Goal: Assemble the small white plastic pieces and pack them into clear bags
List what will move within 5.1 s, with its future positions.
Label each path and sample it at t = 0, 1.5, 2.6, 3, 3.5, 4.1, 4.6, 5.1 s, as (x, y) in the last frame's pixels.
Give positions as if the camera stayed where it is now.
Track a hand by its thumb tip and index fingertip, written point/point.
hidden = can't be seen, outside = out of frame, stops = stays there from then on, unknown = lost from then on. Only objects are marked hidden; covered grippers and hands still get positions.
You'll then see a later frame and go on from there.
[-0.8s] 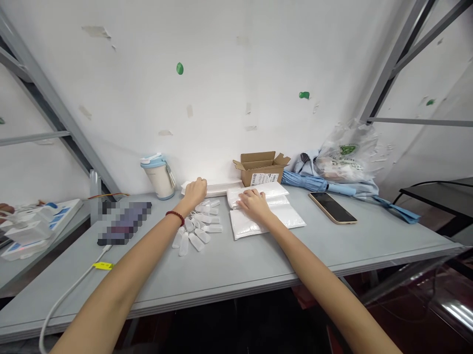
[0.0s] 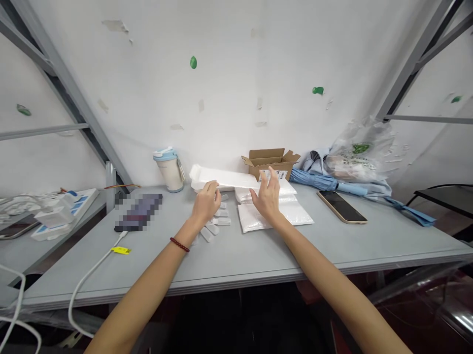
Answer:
white padded bag: (226, 179) (255, 196) (271, 196) (270, 197) (268, 197) (264, 197) stops
small white plastic piece: hidden hidden (206, 202) (206, 201) (210, 193) (210, 193) (209, 188) (216, 195)
left hand: (216, 191)/(221, 184) (228, 199)/(224, 206) (200, 204)/(203, 202) (205, 203)/(202, 205) (207, 192)/(205, 194) (207, 194)/(207, 193) (205, 194)/(203, 198) (213, 194)/(211, 198)
right hand: (252, 188)/(257, 172) (237, 208)/(226, 190) (253, 195)/(250, 181) (252, 196)/(249, 182) (249, 198)/(245, 184) stops

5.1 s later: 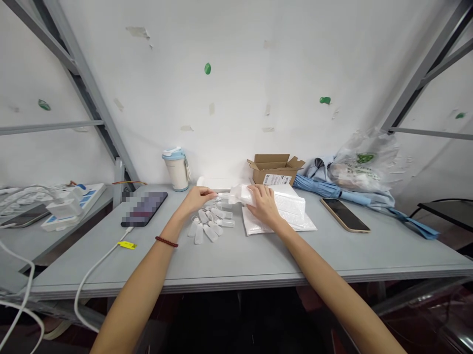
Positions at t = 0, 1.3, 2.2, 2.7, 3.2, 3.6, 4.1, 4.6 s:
white padded bag: (269, 201) (271, 201) (266, 202) (264, 203) (260, 205) (256, 198) (255, 202) (253, 202)
left hand: (220, 195)/(217, 199) (212, 194)/(217, 194) (228, 189)/(227, 190) (231, 200)/(229, 201) (237, 203)/(232, 203) (231, 200)/(230, 195) (237, 208)/(234, 198) (236, 206)/(234, 199)
right hand: (251, 202)/(248, 188) (251, 200)/(250, 188) (246, 202)/(243, 193) (242, 203)/(241, 194) (237, 209)/(233, 198) (250, 204)/(242, 186) (249, 209)/(237, 195) (248, 212)/(235, 195)

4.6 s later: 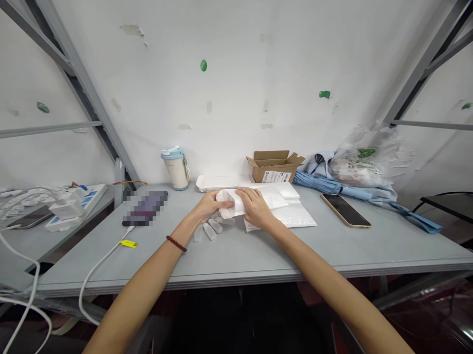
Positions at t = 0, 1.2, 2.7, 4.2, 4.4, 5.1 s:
white padded bag: (252, 200) (246, 201) (271, 192) (274, 202) stops
left hand: (234, 204)/(233, 197) (233, 198)/(230, 199) (238, 197)/(242, 199) (241, 209)/(245, 210) (226, 199)/(229, 199) (202, 199)/(209, 190)
right hand: (247, 209)/(234, 193) (237, 206)/(226, 196) (252, 189)/(251, 188) (250, 196)/(252, 188) (249, 197)/(252, 194) (250, 196)/(252, 197)

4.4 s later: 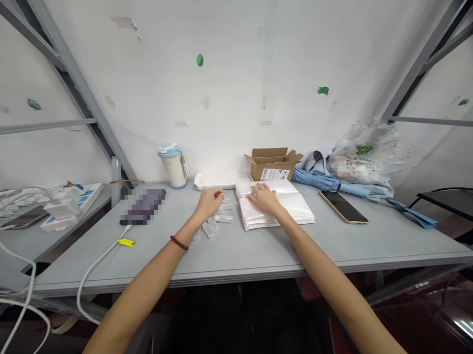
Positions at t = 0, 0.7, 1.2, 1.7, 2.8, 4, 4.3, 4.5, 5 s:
white padded bag: (220, 180) (220, 180) (219, 180) (217, 177) (260, 186) (261, 193) (262, 193) (265, 192) (272, 194)
left hand: (223, 196)/(227, 197) (199, 197)/(207, 188) (200, 199)/(207, 187) (193, 193)/(201, 180) (223, 197)/(236, 191) (232, 195)/(231, 197) (232, 195)/(231, 196) (229, 193)/(227, 198) (212, 197)/(217, 197)
right hand: (247, 194)/(250, 192) (247, 194)/(250, 194) (247, 194)/(250, 195) (248, 194)/(250, 194) (254, 190)/(243, 178) (241, 207)/(237, 179) (240, 204)/(236, 180) (242, 200)/(237, 182) (248, 191)/(251, 178)

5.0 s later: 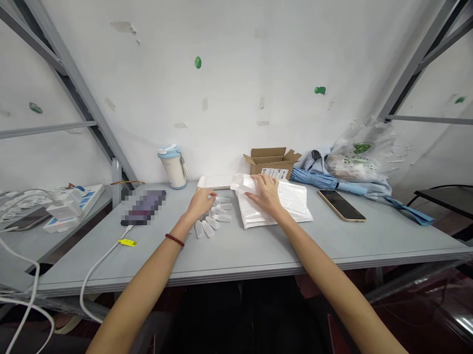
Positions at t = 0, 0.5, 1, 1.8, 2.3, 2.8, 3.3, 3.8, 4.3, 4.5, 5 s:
small white plastic piece: (221, 201) (221, 201) (220, 201) (222, 186) (235, 194) hidden hidden hidden hidden hidden hidden
small white plastic piece: (225, 206) (225, 206) (225, 206) (225, 206) (225, 206) (225, 206) (228, 208) (230, 192) (230, 194) (232, 193) hidden
left hand: (212, 197)/(217, 197) (205, 200)/(213, 198) (211, 201)/(214, 204) (214, 185)/(215, 187) (231, 195)/(234, 194) (226, 203)/(228, 202) (228, 208)/(228, 207) (227, 195)/(228, 189) (230, 195)/(229, 195) (231, 193)/(232, 194) (234, 198)/(226, 192)
right hand: (247, 191)/(251, 178) (246, 194)/(247, 183) (246, 195)/(247, 184) (246, 195)/(247, 184) (244, 197)/(243, 185) (247, 190)/(250, 179) (246, 193)/(248, 183) (244, 196)/(245, 186) (242, 198)/(243, 188) (241, 198)/(242, 188) (236, 201)/(236, 189)

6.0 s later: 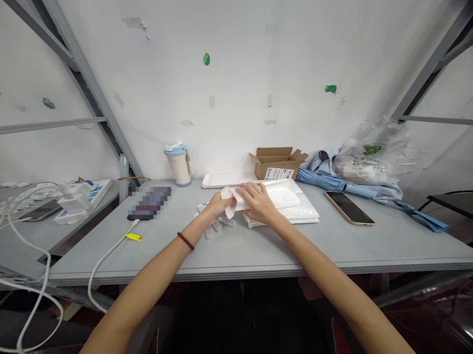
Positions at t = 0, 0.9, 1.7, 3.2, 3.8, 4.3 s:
white padded bag: (262, 196) (264, 190) (268, 189) (266, 189) (261, 194) (271, 186)
small white plastic piece: (227, 222) (227, 222) (229, 201) (228, 190) hidden hidden
left hand: (238, 201)/(236, 200) (229, 182)/(229, 193) (226, 207)/(225, 208) (225, 185)/(226, 185) (230, 197)/(232, 203) (235, 196)/(234, 181)
right hand: (241, 205)/(235, 191) (256, 192)/(243, 183) (259, 194)/(251, 187) (248, 193)/(239, 186) (243, 198)/(232, 194) (255, 187)/(248, 184)

